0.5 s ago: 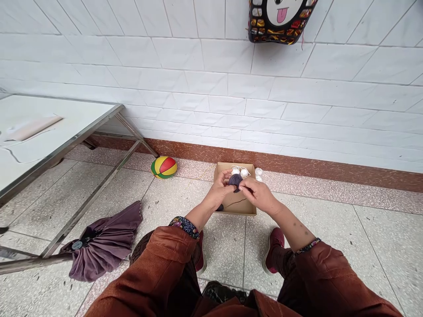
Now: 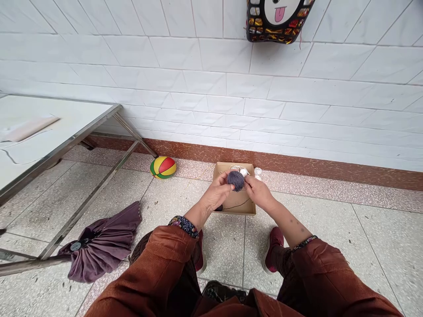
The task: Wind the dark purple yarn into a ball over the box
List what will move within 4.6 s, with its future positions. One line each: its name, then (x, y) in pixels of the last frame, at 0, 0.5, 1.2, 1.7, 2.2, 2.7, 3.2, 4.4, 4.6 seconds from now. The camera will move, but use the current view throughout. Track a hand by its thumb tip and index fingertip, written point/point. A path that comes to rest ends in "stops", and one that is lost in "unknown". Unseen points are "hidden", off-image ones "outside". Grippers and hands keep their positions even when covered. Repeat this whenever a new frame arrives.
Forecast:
large dark purple yarn ball: (235, 180) (233, 182) (233, 180) (241, 190) (243, 195) (233, 180) (238, 185) (240, 189) (244, 193)
left hand: (236, 188)/(237, 172) (237, 187)/(237, 175) (236, 185)/(236, 172) (242, 197)/(247, 178) (241, 193)/(246, 175) (233, 180)/(235, 169) (242, 192)/(236, 175) (241, 193)/(239, 171) (242, 195)/(245, 171)

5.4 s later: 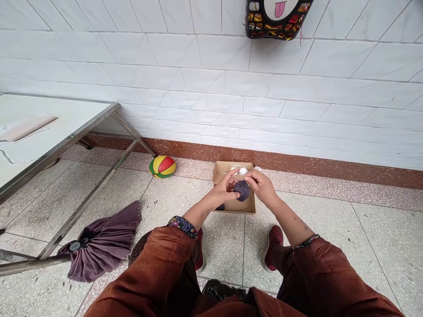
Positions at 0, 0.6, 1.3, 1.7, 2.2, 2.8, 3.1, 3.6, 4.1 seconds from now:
large dark purple yarn ball: (241, 190) (229, 177) (231, 174) (234, 182) (225, 172) (238, 183) (224, 173) (241, 189) (225, 175)
left hand: (242, 196)/(242, 170) (232, 180)/(224, 165) (230, 178)/(228, 163) (237, 187)/(230, 168) (226, 175)/(220, 162) (236, 188)/(234, 165) (225, 175)/(217, 161) (240, 196)/(241, 170) (226, 177)/(220, 165)
right hand: (245, 177)/(245, 182) (233, 194)/(232, 197) (240, 183)/(237, 184) (238, 185)/(236, 187) (232, 189)/(231, 193) (243, 173)/(241, 177) (230, 191)/(230, 195) (245, 173)/(244, 178) (230, 193)/(228, 197)

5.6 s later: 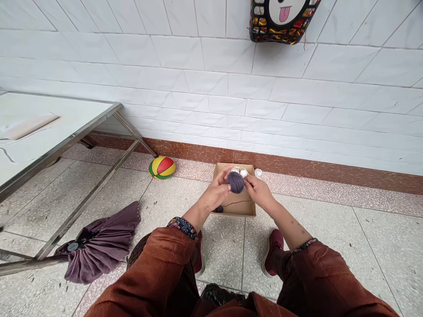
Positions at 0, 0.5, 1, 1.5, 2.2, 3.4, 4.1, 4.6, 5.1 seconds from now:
large dark purple yarn ball: (235, 182) (233, 182) (233, 179) (234, 184) (233, 184) (232, 178) (242, 192) (227, 178) (243, 192)
left hand: (233, 187)/(233, 166) (234, 187)/(228, 168) (233, 184)/(232, 169) (239, 188)/(239, 176) (228, 185)/(239, 171) (232, 184)/(232, 172) (240, 199)/(242, 174) (229, 183)/(223, 166) (242, 202)/(243, 174)
right hand: (243, 181)/(242, 186) (239, 188)/(238, 191) (242, 183)/(240, 187) (239, 187)/(237, 191) (243, 181)/(241, 185) (240, 182)/(238, 186) (245, 178)/(243, 182) (230, 201)/(229, 205) (246, 178)/(245, 182)

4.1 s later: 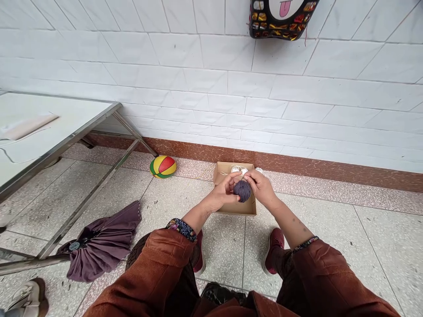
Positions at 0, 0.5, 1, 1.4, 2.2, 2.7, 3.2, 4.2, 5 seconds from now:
large dark purple yarn ball: (242, 191) (227, 177) (243, 191) (224, 178) (230, 180) (233, 187) (230, 178) (226, 174) (239, 186)
left hand: (240, 198)/(242, 173) (229, 183)/(223, 165) (242, 201)/(243, 173) (227, 182)/(222, 168) (230, 185)/(231, 169) (237, 193)/(234, 175) (230, 183)/(229, 166) (226, 179)/(225, 162) (236, 191)/(238, 170)
right hand: (245, 177)/(243, 181) (230, 201)/(229, 205) (247, 177)/(245, 181) (229, 201)/(228, 205) (238, 187)/(236, 189) (236, 191)/(233, 194) (235, 191)/(234, 194) (235, 191)/(234, 195) (244, 182)/(242, 186)

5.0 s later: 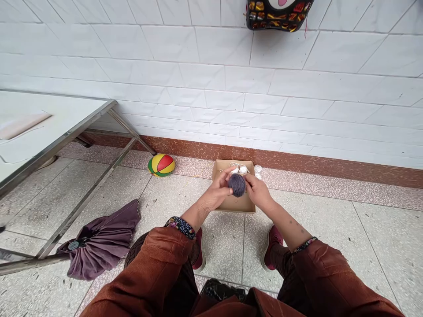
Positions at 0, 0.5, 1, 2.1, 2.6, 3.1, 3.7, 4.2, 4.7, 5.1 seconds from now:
large dark purple yarn ball: (237, 185) (229, 179) (233, 178) (238, 189) (243, 188) (231, 181) (231, 176) (240, 190) (233, 184) (225, 175)
left hand: (234, 190)/(236, 168) (232, 184)/(227, 167) (230, 184)/(230, 164) (242, 188)/(239, 179) (240, 193)/(242, 172) (234, 188)/(232, 171) (230, 181)/(229, 164) (240, 196)/(244, 175) (230, 187)/(238, 172) (229, 178)/(227, 165)
right hand: (242, 181)/(240, 184) (235, 194)/(233, 198) (240, 182)/(239, 186) (240, 189)/(238, 194) (246, 175)/(246, 181) (235, 189)/(234, 193) (237, 185)/(235, 188) (246, 173)/(247, 180) (242, 178)/(242, 184) (234, 189)/(233, 194)

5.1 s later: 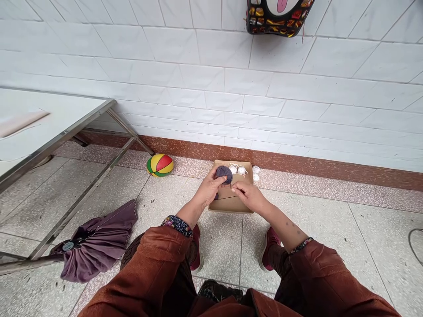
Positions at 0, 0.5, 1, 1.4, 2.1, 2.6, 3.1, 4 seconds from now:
large dark purple yarn ball: (223, 175) (241, 195) (230, 181) (234, 187) (229, 180) (238, 189) (240, 189) (203, 163)
left hand: (228, 178)/(225, 165) (243, 201)/(245, 177) (232, 185)/(232, 170) (238, 190)/(239, 175) (230, 183)/(232, 170) (240, 196)/(235, 171) (238, 195)/(237, 169) (205, 165)/(193, 153)
right hand: (232, 189)/(232, 193) (246, 173)/(245, 178) (235, 188)/(232, 188) (237, 183)/(237, 188) (237, 185)/(236, 189) (242, 179)/(241, 182) (242, 181)/(241, 184) (267, 194)/(263, 194)

